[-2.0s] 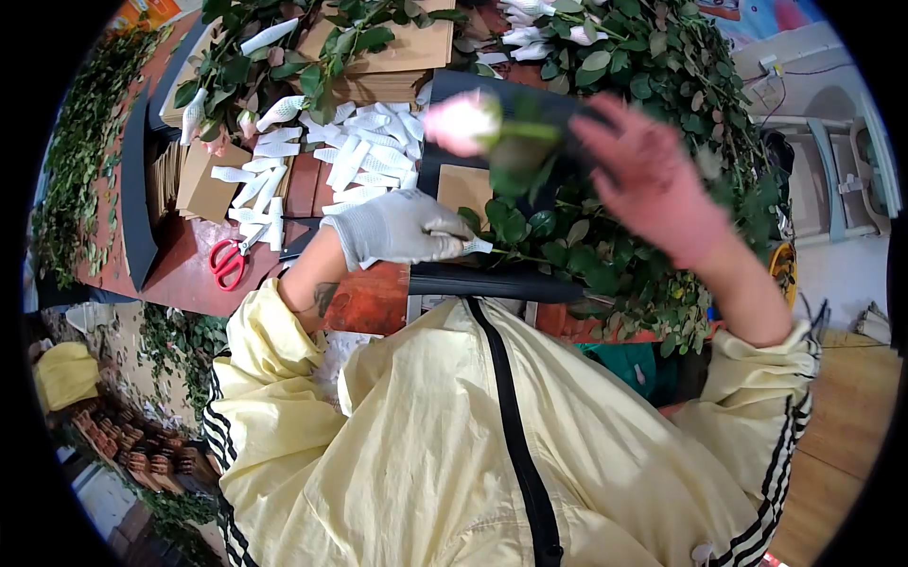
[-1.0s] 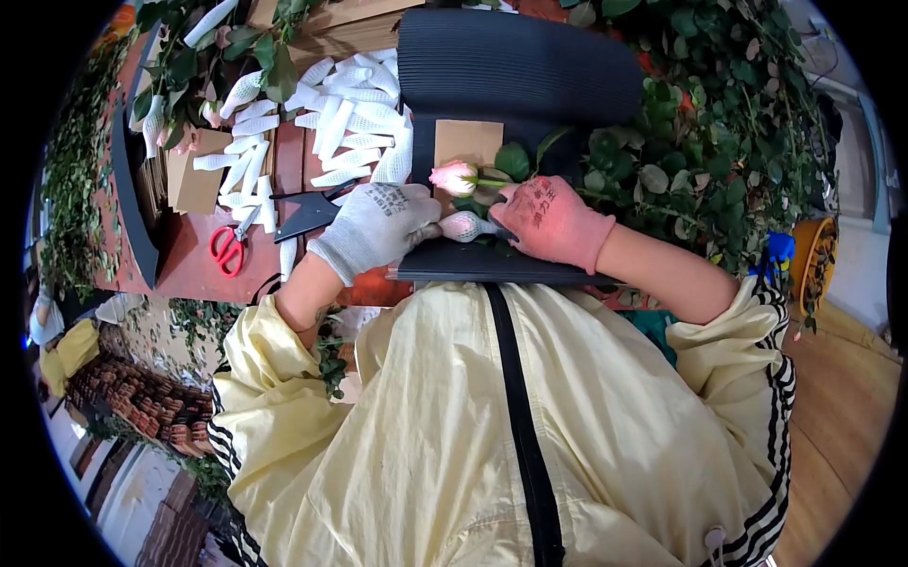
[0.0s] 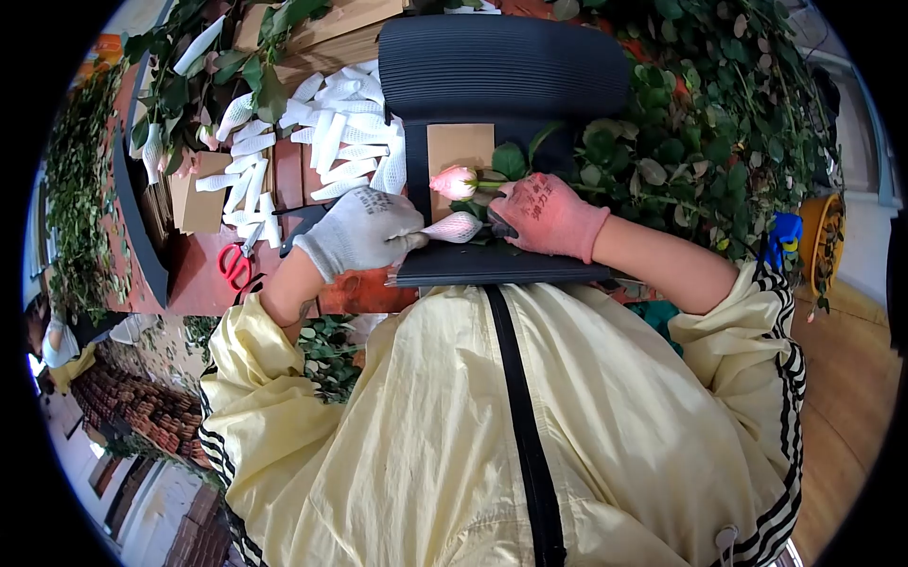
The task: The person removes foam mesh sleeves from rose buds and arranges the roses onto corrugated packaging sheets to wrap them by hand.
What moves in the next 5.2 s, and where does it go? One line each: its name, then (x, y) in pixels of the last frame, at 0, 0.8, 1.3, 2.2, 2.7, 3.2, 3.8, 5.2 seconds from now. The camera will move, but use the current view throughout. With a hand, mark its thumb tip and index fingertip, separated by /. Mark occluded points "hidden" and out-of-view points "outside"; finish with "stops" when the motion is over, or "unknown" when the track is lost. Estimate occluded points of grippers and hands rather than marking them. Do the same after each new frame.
pink rose with leafy stem: (464, 183) (457, 184) (458, 184) (461, 180) (479, 190) (478, 206) stops
white foam mesh sleeve: (450, 228) (385, 223) stops
left hand: (422, 243)/(404, 240) (422, 161)/(420, 169) (432, 154)/(422, 157) (461, 258)/(453, 234) (468, 236)/(468, 192) (474, 239)/(464, 203) (479, 243)/(467, 215) unknown
right hand: (512, 237)/(514, 214) (510, 237)/(505, 219) (510, 236)/(506, 219) (505, 209)/(496, 173) (505, 205)/(503, 198) outside unknown

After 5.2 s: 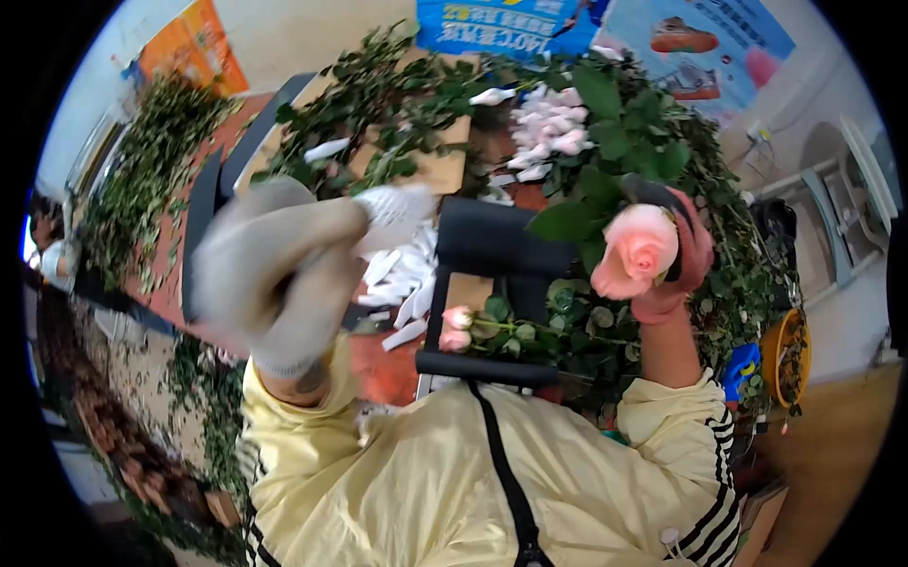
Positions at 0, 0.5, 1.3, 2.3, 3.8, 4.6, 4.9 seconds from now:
pink rose with leafy stem: (636, 248) (703, 242) (733, 241) (487, 297) hidden hidden hidden
left hand: (378, 227)/(368, 195) (672, 299)/(698, 195) (457, 330)/(464, 318) (470, 330)/(473, 312) (472, 331)/(472, 316) (472, 328)/(476, 307) (573, 302)/(565, 215)
right hand: (612, 232)/(643, 190) (615, 242)/(654, 201) (751, 217)/(754, 154) (513, 314)/(502, 293) (526, 89)/(518, 81) unknown

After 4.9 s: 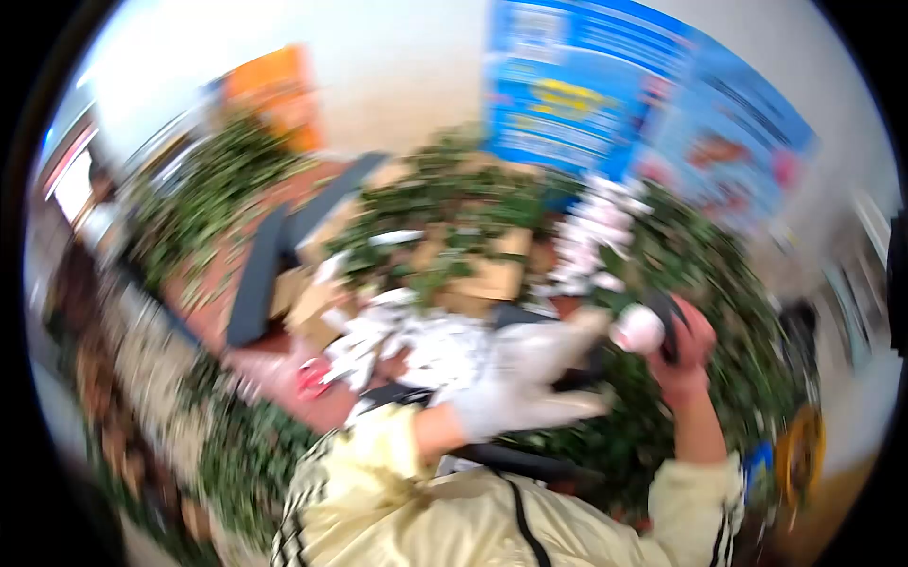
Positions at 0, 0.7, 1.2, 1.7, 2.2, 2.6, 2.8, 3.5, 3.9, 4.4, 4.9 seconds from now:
pink rose with leafy stem: (641, 329) (645, 313) (659, 323) (640, 363) (645, 368) (784, 341) (522, 370) (499, 382) hidden hidden hidden
white foam mesh sleeve: (637, 330) (556, 413) hidden hidden hidden hidden hidden hidden hidden hidden hidden
bunch of sleeved roses: hidden hidden hidden hidden hidden hidden hidden hidden hidden (681, 241) (665, 222)
left hand: (591, 398)/(593, 333) (519, 428)/(510, 416) (425, 352)/(420, 326) (629, 393)/(660, 322) (623, 393)/(647, 328) (495, 411)/(507, 391) (496, 428)/(501, 406) (490, 416)/(502, 392) (493, 412)/(506, 387) stops
right hand: (653, 334)/(665, 307) (647, 330)/(657, 307) (658, 329)/(672, 306) (633, 356)/(654, 331) (639, 349)/(675, 323) (716, 350)/(717, 324) (563, 386)/(556, 376) (523, 401)/(514, 386) (555, 400)/(547, 373) (676, 253)/(681, 247) (672, 226)/(676, 214)

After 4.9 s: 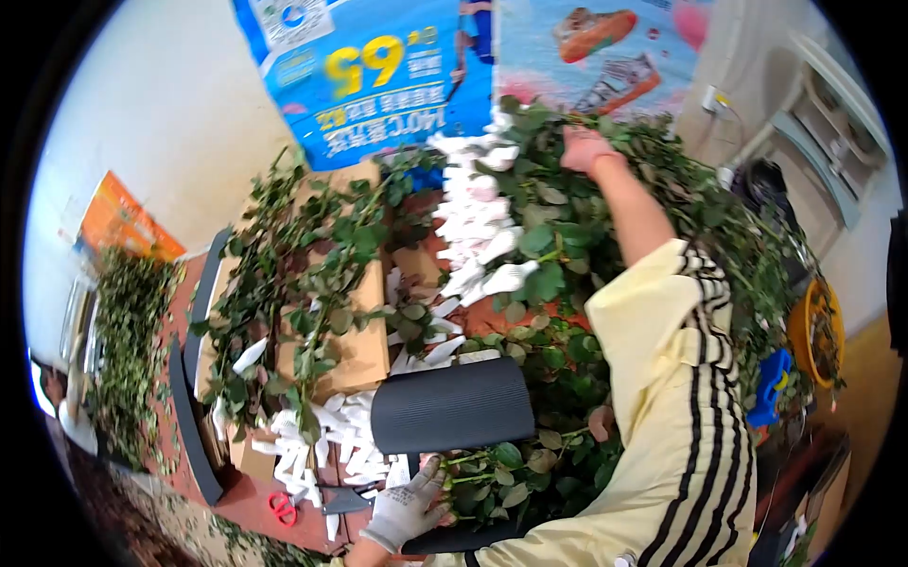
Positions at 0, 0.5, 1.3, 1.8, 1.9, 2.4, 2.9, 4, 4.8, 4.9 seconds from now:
bunch of sleeved roses: (560, 149) (560, 151) (584, 115) (548, 253) (555, 301) stops
green plastic ribbon: hidden hidden hidden (568, 156) (573, 178) (573, 178) (573, 178) (573, 178) (616, 243) (644, 225)
pink rose with leafy stem: hidden hidden hidden hidden hidden hidden hidden hidden (621, 114) (782, 59)
white foam mesh sleeve: hidden hidden hidden hidden hidden hidden hidden hidden (608, 38) (679, 44)
left hand: (447, 506)/(441, 472) (443, 506)/(443, 475) (450, 507)/(443, 472) (449, 511)/(441, 475) (448, 509)/(441, 475) (447, 513)/(444, 481) (446, 506)/(439, 481) (456, 524)/(454, 492) (425, 530)/(432, 499) (418, 534)/(424, 503)
right hand: (571, 152)/(570, 131) (588, 146)/(579, 127) (608, 121)/(601, 105) (576, 239)/(553, 209) (582, 254)/(555, 219) (528, 269)/(514, 236) (537, 244)/(517, 220) (549, 268)/(539, 239) (653, 165)/(652, 141) (789, 85)/(785, 73)

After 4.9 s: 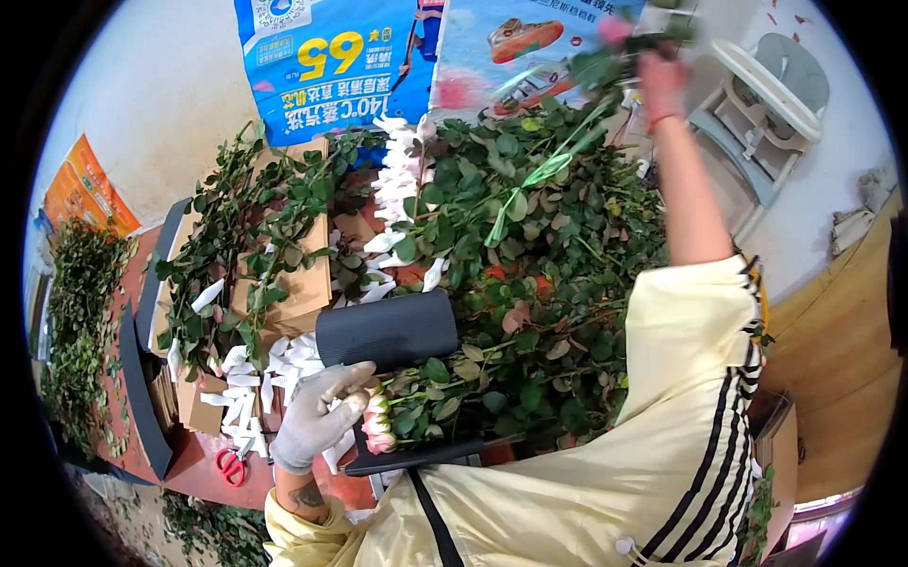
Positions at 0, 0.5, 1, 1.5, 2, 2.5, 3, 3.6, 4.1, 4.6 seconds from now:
green plastic ribbon: (542, 173) (531, 196) hidden hidden hidden hidden hidden hidden (495, 211) (495, 211)
pink rose with leafy stem: (645, 40) (762, 128) (444, 306) (485, 381) (430, 365) (468, 348) (531, 382) (509, 372) (420, 229) (368, 377)
white foam mesh sleeve: (553, 35) (845, 144) (406, 341) (479, 397) (338, 539) hidden hidden hidden hidden hidden
left hand: (363, 400)/(367, 372) (361, 404)/(339, 339) (412, 471)/(300, 352) (465, 442)/(453, 455) (342, 547)/(318, 549) (318, 439)/(275, 383) (526, 443)/(532, 386) (506, 483)/(453, 396) (382, 427)/(374, 393) (384, 435)/(371, 405)
right hand: (648, 55)/(650, 50) (702, 127)/(711, 110) (454, 323)/(438, 271) (469, 384)/(462, 341) (444, 363)/(435, 336) (472, 360)/(477, 322) (469, 377)/(491, 333) (555, 299)/(578, 250) (578, 327)/(527, 297) (424, 377)/(400, 364)

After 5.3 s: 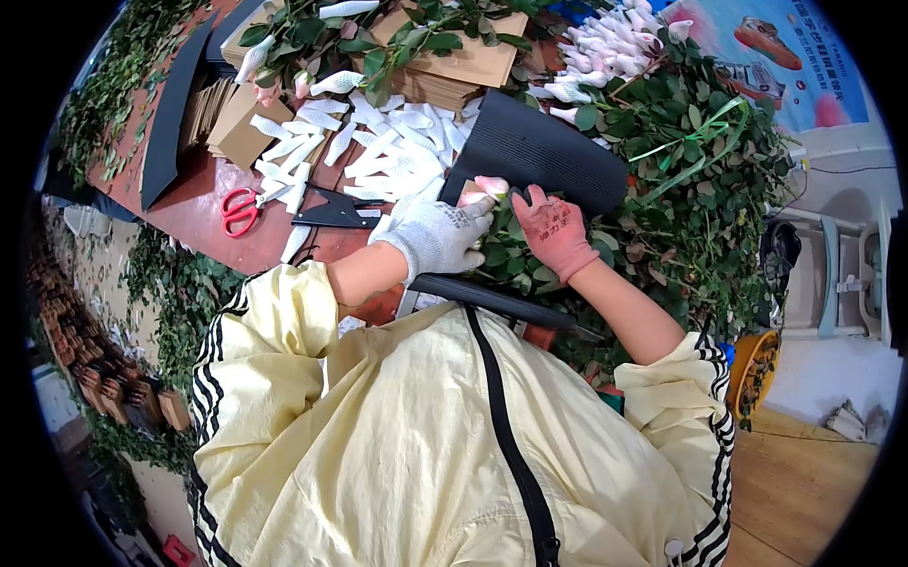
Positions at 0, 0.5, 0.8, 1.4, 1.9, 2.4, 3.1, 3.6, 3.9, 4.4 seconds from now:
pink rose with leafy stem: (475, 203) (475, 203) (478, 195) (482, 180) (464, 174) (475, 196) (474, 195) (471, 197) (470, 199) (480, 207)
pink rose with leafy stem: (497, 187) (495, 186) (537, 179) (513, 176) (490, 163) (492, 186) stops
left hand: (477, 257)/(483, 222) (478, 258)/(483, 220) (494, 242)/(500, 205) (488, 266)/(490, 220) (488, 274)/(492, 226) (486, 270)/(489, 223) (488, 271)/(488, 227) (486, 268)/(488, 224) (492, 264)/(489, 223) (394, 228)/(401, 213)
right hand: (528, 222)/(516, 198) (526, 222)/(516, 195) (565, 217)/(566, 184) (529, 224)/(511, 195) (518, 210)/(508, 183) (522, 214)/(511, 193) (523, 211)/(512, 190) (523, 211)/(512, 197) (519, 212)/(512, 202) (520, 225)/(512, 208)

